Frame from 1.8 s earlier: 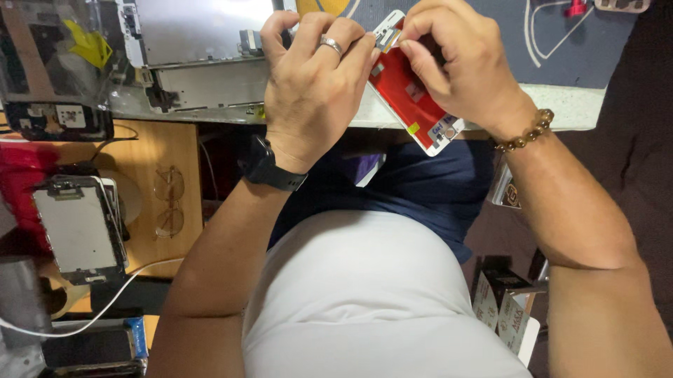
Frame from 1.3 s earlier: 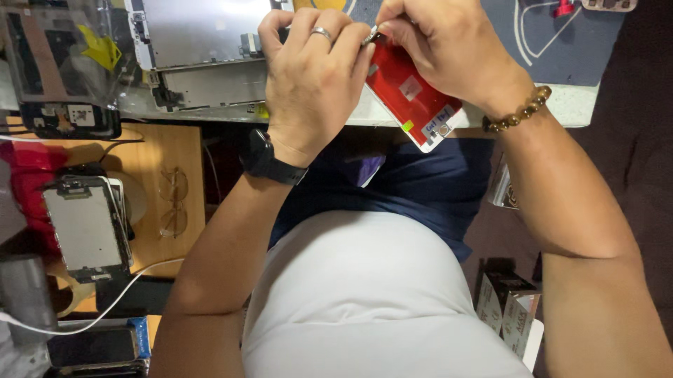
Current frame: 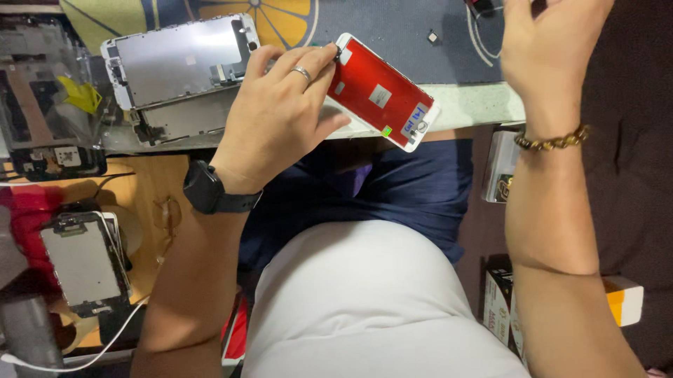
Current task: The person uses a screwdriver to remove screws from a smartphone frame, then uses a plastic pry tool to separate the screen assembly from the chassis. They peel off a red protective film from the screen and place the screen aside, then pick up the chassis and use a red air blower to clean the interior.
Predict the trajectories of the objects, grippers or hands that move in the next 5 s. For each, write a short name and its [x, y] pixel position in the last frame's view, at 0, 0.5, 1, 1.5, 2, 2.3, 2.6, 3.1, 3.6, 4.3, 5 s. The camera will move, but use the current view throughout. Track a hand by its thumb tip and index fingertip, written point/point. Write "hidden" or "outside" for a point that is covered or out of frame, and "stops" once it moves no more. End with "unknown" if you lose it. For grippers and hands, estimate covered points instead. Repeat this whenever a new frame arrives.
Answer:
white-framed phone screen assembly: [381, 92] [384, 82] [378, 81] [379, 78] [382, 78] [379, 79] [380, 80] [378, 80] [378, 78] stops
red protective film: [379, 93] [384, 83] [378, 81] stops
metal precision craft knife: hidden hidden hidden [509, 102] [480, 125] [467, 128] [467, 132] [464, 125] [460, 118] [455, 117] [466, 115]
left hand: [343, 116]/[331, 62] [349, 116]/[330, 72] [350, 115]/[322, 84] [357, 111]/[323, 84] [358, 109]/[326, 86] [358, 110]/[325, 88] [357, 110]/[324, 87] [353, 110]/[324, 87] [356, 108]/[325, 84] [389, 87]/[392, 75] [398, 64]/[394, 62]

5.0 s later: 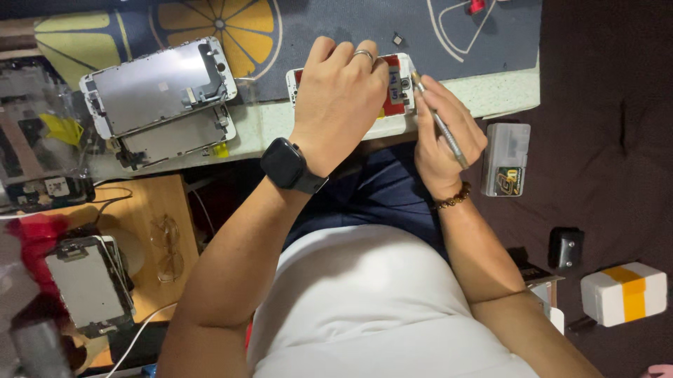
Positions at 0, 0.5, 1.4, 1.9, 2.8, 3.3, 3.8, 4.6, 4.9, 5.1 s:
metal precision craft knife: [440, 122] [434, 123] [453, 118] [442, 121] [444, 119] [523, 70] hidden hidden outside outside
left hand: [371, 77]/[367, 76] [370, 77]/[368, 73] [379, 65]/[381, 56] [383, 78]/[378, 78] [396, 68]/[398, 57] [394, 63]/[388, 63] [391, 64]/[383, 64] [390, 63]/[383, 67] [387, 63]/[381, 66] [392, 60]/[386, 64]
right hand: [417, 85]/[425, 77] [408, 85]/[417, 79] [425, 98]/[430, 90] [418, 93]/[424, 84] [418, 93]/[426, 84] [470, 43]/[466, 37] outside/[415, 7] [314, 161]/[316, 159] [296, 143]/[301, 140] [299, 151]/[305, 148]

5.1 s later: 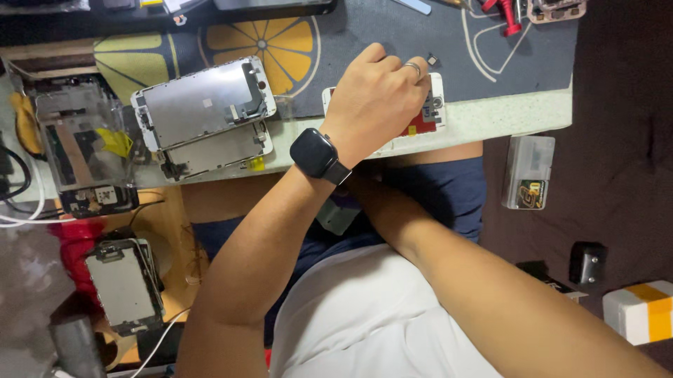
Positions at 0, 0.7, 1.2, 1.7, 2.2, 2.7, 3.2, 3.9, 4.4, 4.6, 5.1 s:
white-framed phone screen assembly: [385, 109] [389, 114] [385, 113] [384, 113] [385, 113] [385, 112] [385, 112] [378, 103] stops
left hand: [412, 86]/[406, 89] [406, 89]/[402, 97] [409, 97]/[398, 97] [369, 143]/[365, 116] [371, 145]/[365, 115] [371, 143]/[362, 117] [370, 143]/[359, 118] [357, 131]/[343, 107] [357, 129]/[341, 107] stops
right hand: [318, 165]/[323, 163] [449, 139]/[446, 132] [407, 83]/[413, 69] [410, 73]/[414, 68] [417, 76]/[422, 75] [410, 83]/[411, 79] [409, 83]/[410, 79] [403, 83]/[404, 80] [409, 88]/[411, 84] [415, 89]/[417, 85] [406, 90]/[404, 77]

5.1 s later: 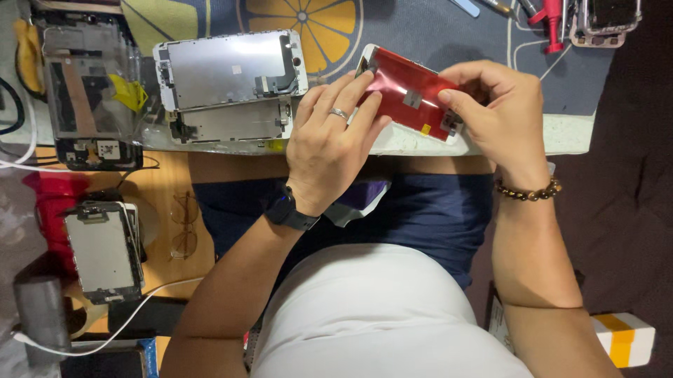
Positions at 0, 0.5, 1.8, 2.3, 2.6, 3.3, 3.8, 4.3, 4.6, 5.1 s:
white-framed phone screen assembly: [413, 96] [404, 90] [400, 95] [402, 100] [396, 111] [395, 113] [396, 111] [399, 101] stops
red protective film: [412, 97] [409, 95] [403, 115] [402, 101] [399, 113] [398, 117] [401, 111] [399, 106] stops
left hand: [385, 118]/[375, 93] [373, 111]/[366, 86] [364, 106]/[349, 64] [363, 108]/[349, 62] [372, 109]/[354, 58] [377, 115]/[349, 51] [373, 101]/[356, 51] [365, 165]/[368, 144] [365, 158]/[365, 138] [367, 155]/[363, 130]
right hand: [443, 90]/[444, 75] [431, 94]/[432, 84] [427, 104]/[429, 105] [402, 107]/[413, 77] [390, 83]/[394, 80] [396, 85]/[398, 82] [398, 77]/[401, 76] [411, 78]/[417, 77] [417, 76]/[422, 77] [411, 68]/[419, 73]

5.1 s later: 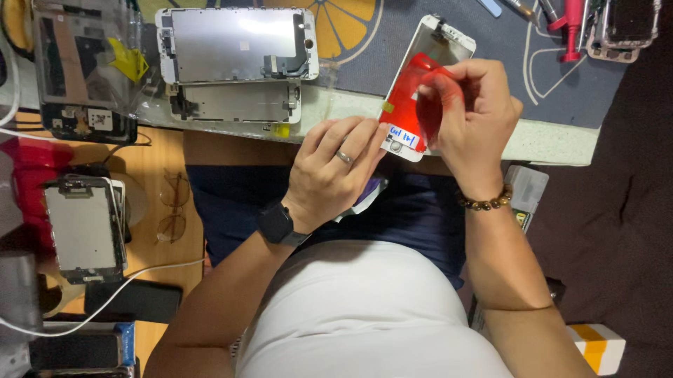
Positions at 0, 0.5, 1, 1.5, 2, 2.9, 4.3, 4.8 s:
red protective film: [420, 99] [431, 84] [428, 84] [427, 86] [428, 85] [428, 91] [423, 94] [496, 64]
left hand: [383, 147]/[383, 121] [400, 151]/[375, 106] [402, 153]/[376, 105] [402, 151]/[375, 104] [402, 153]/[375, 106] [403, 153]/[374, 106] [401, 151]/[371, 110] [402, 150]/[372, 111]
right hand: [440, 60]/[448, 66] [424, 84]/[441, 73] [419, 95]/[430, 79] [419, 97]/[432, 84] [421, 95]/[432, 84] [421, 100]/[436, 88] [418, 103]/[431, 97] [521, 64]/[543, 61]

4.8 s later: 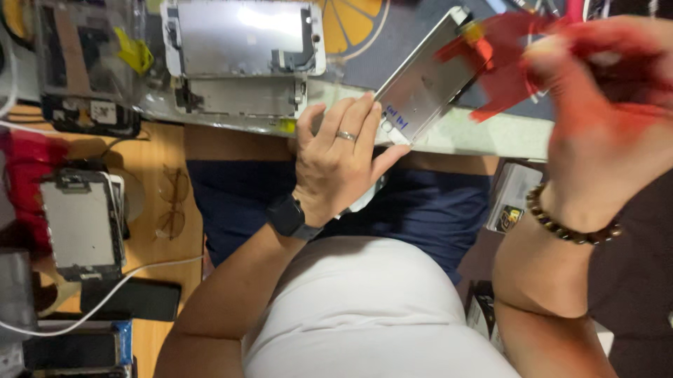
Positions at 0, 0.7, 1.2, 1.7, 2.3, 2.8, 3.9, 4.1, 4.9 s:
white-framed phone screen assembly: [426, 79] [443, 72] [442, 72] [440, 87] [446, 113] [461, 106] [456, 89] [459, 85] [467, 70]
red protective film: [505, 61] hidden hidden hidden outside stops
left hand: [405, 146]/[376, 107] [414, 141]/[390, 101] [417, 141]/[388, 102] [419, 157]/[393, 124] [429, 177]/[427, 169] [441, 87]/[446, 32] [420, 19]/[414, 9] [423, 18]/[417, 8] [419, 15]/outside

